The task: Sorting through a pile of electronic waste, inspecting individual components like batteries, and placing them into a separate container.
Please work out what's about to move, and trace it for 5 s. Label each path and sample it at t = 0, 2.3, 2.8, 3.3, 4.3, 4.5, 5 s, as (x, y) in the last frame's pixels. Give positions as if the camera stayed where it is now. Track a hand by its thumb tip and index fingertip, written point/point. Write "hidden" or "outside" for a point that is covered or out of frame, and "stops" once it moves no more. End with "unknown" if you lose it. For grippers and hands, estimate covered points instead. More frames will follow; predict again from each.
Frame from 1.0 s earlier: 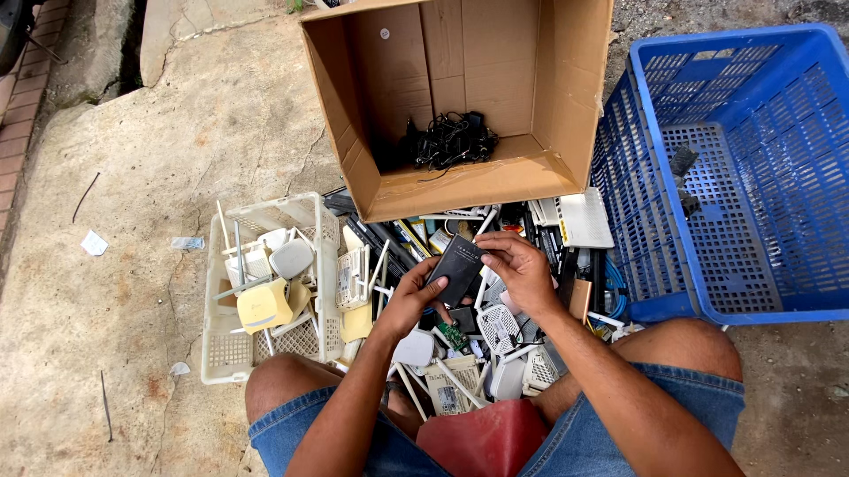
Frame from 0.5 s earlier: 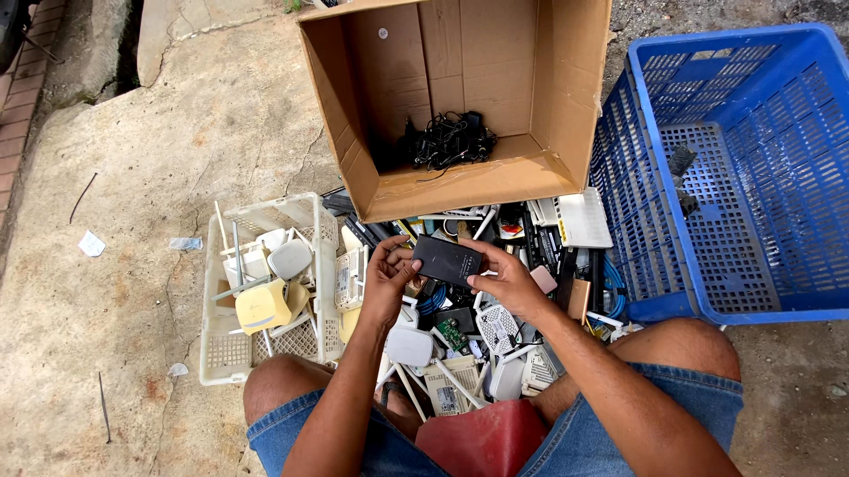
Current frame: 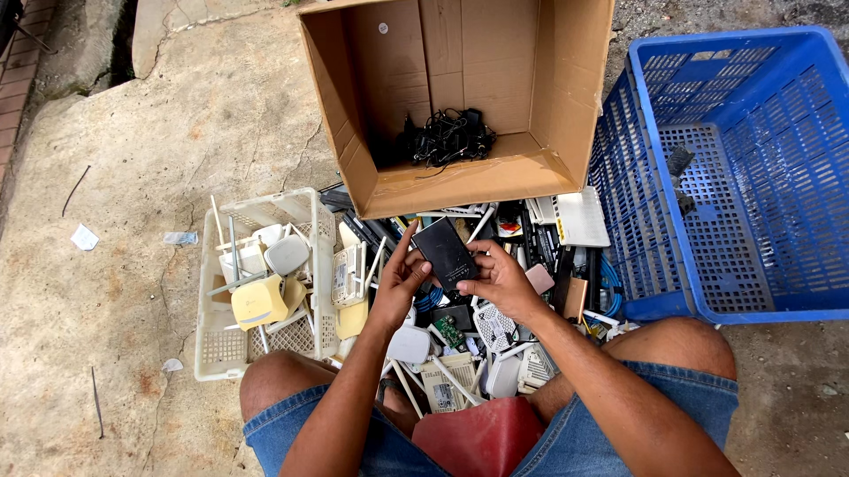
small flat black battery pack: (446, 254) (656, 194) (634, 199) (658, 192) hidden hidden hidden
right hand: (459, 287)/(463, 247) (654, 207)/(657, 209) (632, 212)/(633, 214) (679, 179)/(692, 177) (449, 299)/(460, 275) (437, 298)/(436, 282) (409, 270)/(414, 251)

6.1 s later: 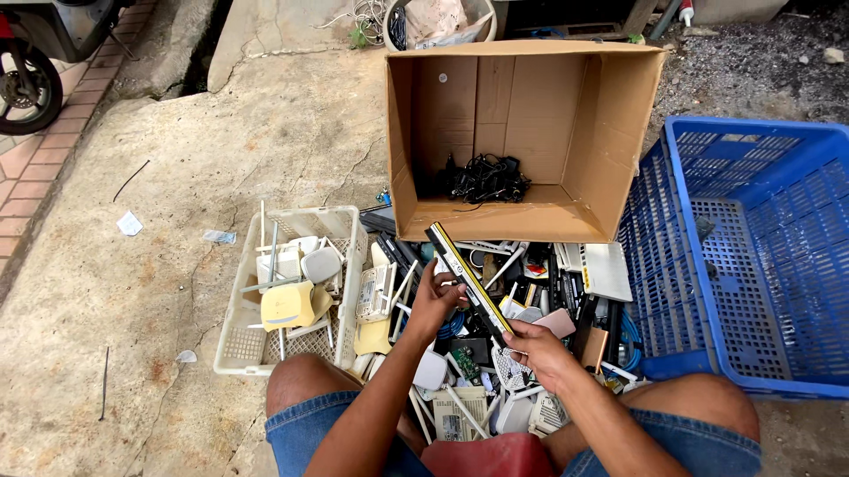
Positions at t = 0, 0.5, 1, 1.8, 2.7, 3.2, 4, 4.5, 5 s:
long black laptop battery with yellow stripe: (470, 281) (447, 270) (448, 264) (459, 275) (460, 276) (459, 272) (451, 265) (455, 273) (458, 273)
left hand: (462, 282)/(434, 263) (457, 294)/(448, 269) (464, 288)/(458, 273) (467, 295)/(469, 274) (468, 296)/(470, 274) (469, 293)/(471, 275) (449, 264)/(457, 266) (462, 278)/(454, 257) (459, 272)/(455, 257)
right hand: (503, 333)/(501, 320) (499, 314)/(491, 297) (513, 289)/(502, 279) (538, 276)/(527, 265) unknown

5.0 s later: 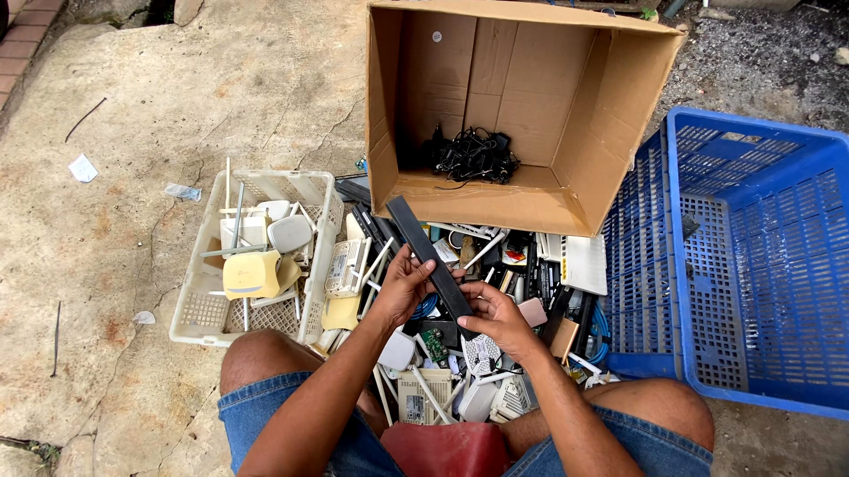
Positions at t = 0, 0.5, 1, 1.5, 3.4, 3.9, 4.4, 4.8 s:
long black laptop battery with yellow stripe: (432, 266) (487, 262) (491, 272) (497, 267) (677, 267) (675, 280) (711, 290) (711, 290)
left hand: (435, 263)/(433, 246) (464, 310)/(469, 272) (445, 305)/(462, 273) (432, 279)/(440, 276) unknown
right hand: (457, 322)/(458, 288) (458, 314)/(471, 281) (511, 273)/(517, 265) (523, 270)/(528, 248) (660, 262)/(683, 260) (664, 284)/(673, 281) (705, 259)/(710, 249) (651, 275)/(672, 263)

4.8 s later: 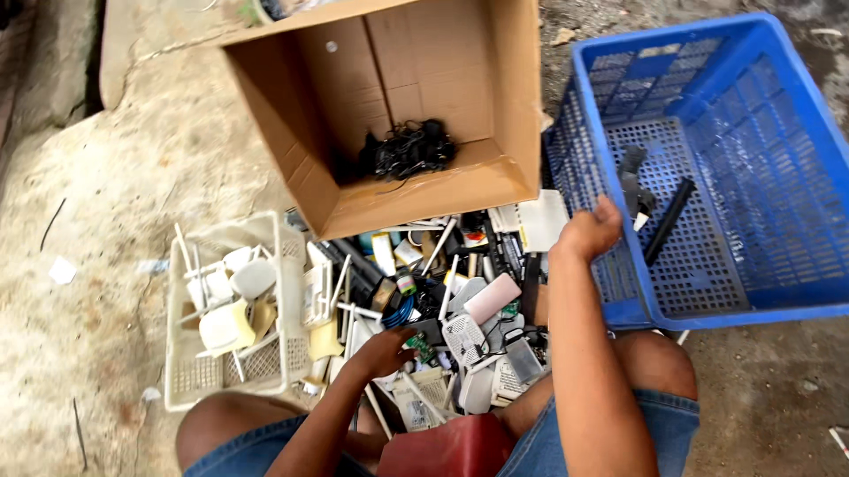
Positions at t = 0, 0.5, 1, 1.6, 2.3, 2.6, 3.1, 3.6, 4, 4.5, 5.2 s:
long black laptop battery with white print: (358, 262) (358, 262) (358, 262) (355, 261) (387, 266) (365, 272) (364, 254) (350, 252) (365, 250) (424, 271) (437, 250)
left hand: (417, 348)/(417, 331) (351, 303)/(351, 291) (357, 314)/(359, 318) (356, 291)/(359, 287) (350, 285)/(340, 280) (363, 296)/(350, 276) (376, 324)/(377, 295) (370, 306)/(371, 291) (372, 303)/(369, 273) (366, 317)/(375, 283) (353, 311)/(360, 279)
right hand: (582, 212)/(599, 194) (419, 302)/(420, 285) (368, 294)/(370, 285) (350, 291)/(361, 279) (390, 285)/(404, 285) (385, 319)/(388, 316) (370, 350)/(376, 325) (380, 319)/(375, 300) (389, 301)/(391, 281) (421, 253)/(420, 235) (443, 236)/(444, 220)

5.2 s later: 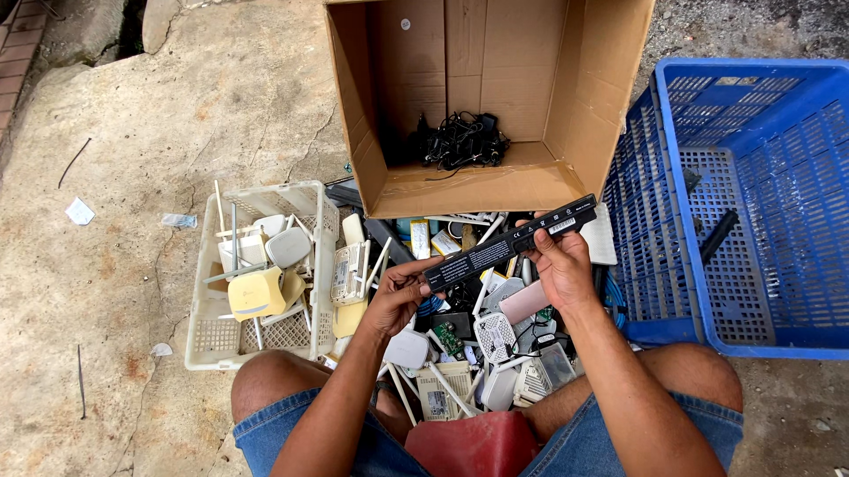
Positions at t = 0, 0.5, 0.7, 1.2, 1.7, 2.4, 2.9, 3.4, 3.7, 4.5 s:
long black laptop battery with white print: (509, 244) (508, 243) (509, 242) (509, 241) (504, 241) (511, 246) (503, 265) (482, 247) (481, 248) (488, 253)
left hand: (430, 292)/(439, 261) (432, 289)/(441, 259) (431, 288)/(440, 259) (430, 280)/(440, 251) (418, 269)/(435, 250) (446, 298)/(442, 255) (464, 321)/(479, 297) (468, 322)/(461, 269) stops
right hand: (536, 230)/(535, 214) (536, 229)/(535, 215) (536, 229)/(536, 215) (535, 228)/(537, 213) (529, 228)/(529, 215) (535, 232)/(533, 216) (514, 248)/(523, 214) (495, 259)/(499, 220) (487, 269)/(498, 222) (493, 260)/(495, 224)

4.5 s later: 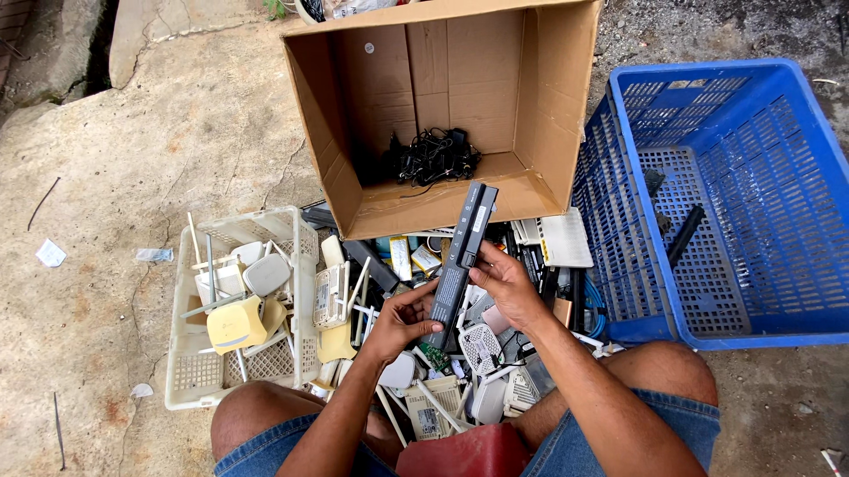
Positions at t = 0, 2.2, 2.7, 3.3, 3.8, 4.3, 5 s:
long black laptop battery with white print: (462, 265) (662, 237) (660, 243) (681, 239) (681, 239) hidden hidden
right hand: (466, 272)/(466, 236) (653, 241)/(665, 235) (659, 251)/(665, 250) (691, 207)/(708, 195) (449, 268)/(451, 251) (386, 300)/(381, 289) (363, 290)/(375, 275)

